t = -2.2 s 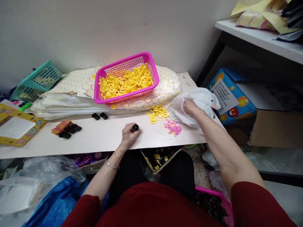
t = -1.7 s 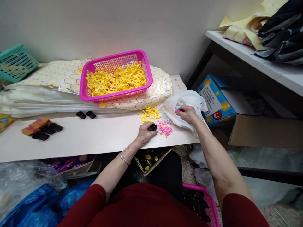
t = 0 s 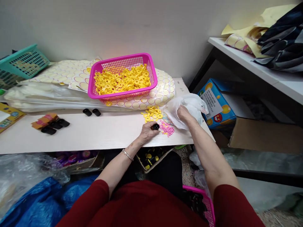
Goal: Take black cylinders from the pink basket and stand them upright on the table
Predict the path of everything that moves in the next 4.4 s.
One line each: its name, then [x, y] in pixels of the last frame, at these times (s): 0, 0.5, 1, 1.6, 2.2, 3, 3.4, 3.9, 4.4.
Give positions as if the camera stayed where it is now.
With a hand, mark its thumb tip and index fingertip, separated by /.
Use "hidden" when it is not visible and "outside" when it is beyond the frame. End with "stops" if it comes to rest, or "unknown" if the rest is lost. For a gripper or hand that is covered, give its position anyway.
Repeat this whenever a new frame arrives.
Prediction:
left hand: [159, 131]/[158, 125] [162, 132]/[163, 126] [162, 135]/[163, 130] [159, 136]/[160, 129] stops

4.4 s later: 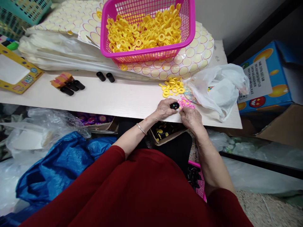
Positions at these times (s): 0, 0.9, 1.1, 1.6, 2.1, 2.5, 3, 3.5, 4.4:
left hand: [175, 111]/[178, 104] [177, 110]/[180, 106] [176, 110]/[178, 108] [176, 112]/[178, 107] [176, 113]/[179, 106] [175, 113]/[178, 105] [174, 111]/[178, 103] [173, 97]/[173, 101] [176, 102]/[176, 106]
right hand: [182, 112]/[180, 114] [178, 105]/[174, 107] [178, 106]/[173, 107] [185, 95]/[182, 96] [179, 91]/[180, 89] [180, 93]/[177, 90] [180, 93]/[179, 91] [176, 107]/[176, 107] [175, 99]/[175, 104]

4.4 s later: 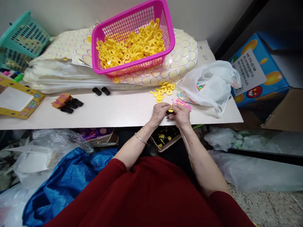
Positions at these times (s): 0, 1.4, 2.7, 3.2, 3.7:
black cylinder: [170, 113] [169, 110] [170, 142] [171, 152] [167, 154]
yellow ring cap: [170, 110] [171, 107] [170, 140] [171, 149] [167, 151]
left hand: [172, 104]/[172, 108] [175, 99]/[167, 107] [173, 151]/[175, 136] [174, 159]/[176, 146] [170, 163]/[172, 150]
right hand: [169, 102]/[171, 106] [165, 106]/[172, 108] [179, 126]/[172, 134] [168, 159]/[166, 147] [162, 159]/[160, 147]

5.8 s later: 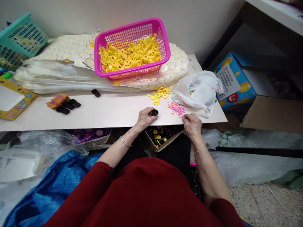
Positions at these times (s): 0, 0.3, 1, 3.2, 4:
black cylinder: [154, 113] [163, 114] [163, 114] [160, 111] [179, 96]
left hand: [157, 116]/[155, 111] [164, 118]/[164, 113] [164, 118]/[164, 113] [164, 114]/[161, 111] [183, 101]/[180, 99]
right hand: [183, 117]/[181, 117] [183, 116]/[180, 117] [186, 116]/[185, 117] [184, 93]/[180, 94] unknown

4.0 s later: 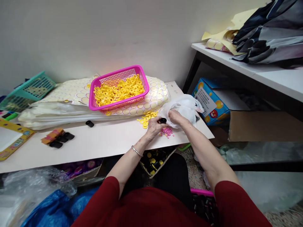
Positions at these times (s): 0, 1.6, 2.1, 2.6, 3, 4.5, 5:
black cylinder: [162, 120] [137, 129] [135, 130] stops
black cylinder: [89, 124] [89, 124] [89, 124] [96, 122] [158, 121] [111, 124] [108, 132]
left hand: [169, 124]/[166, 122] [143, 132]/[141, 128] [81, 131]/[80, 130] [99, 124]/[98, 123] [161, 124]/[162, 121] [124, 124]/[122, 120] [90, 129]/[87, 127]

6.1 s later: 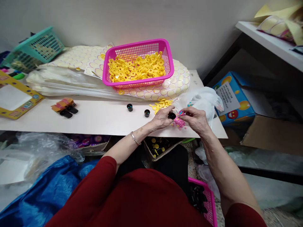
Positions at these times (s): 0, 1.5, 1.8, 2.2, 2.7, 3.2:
black cylinder: [172, 115] [129, 109] stops
black cylinder: [72, 110] [72, 110] [77, 109] [83, 109] [90, 109] [137, 115]
small pink scoop: [181, 113] hidden hidden [191, 106] [192, 110] [177, 113]
left hand: [173, 120]/[177, 111] [127, 110]/[122, 107] [81, 109]/[77, 105] [80, 108]/[77, 103] [95, 110]/[94, 110] [146, 121]/[142, 115]
right hand: [179, 115]/[180, 114] [187, 110]/[188, 113] unknown

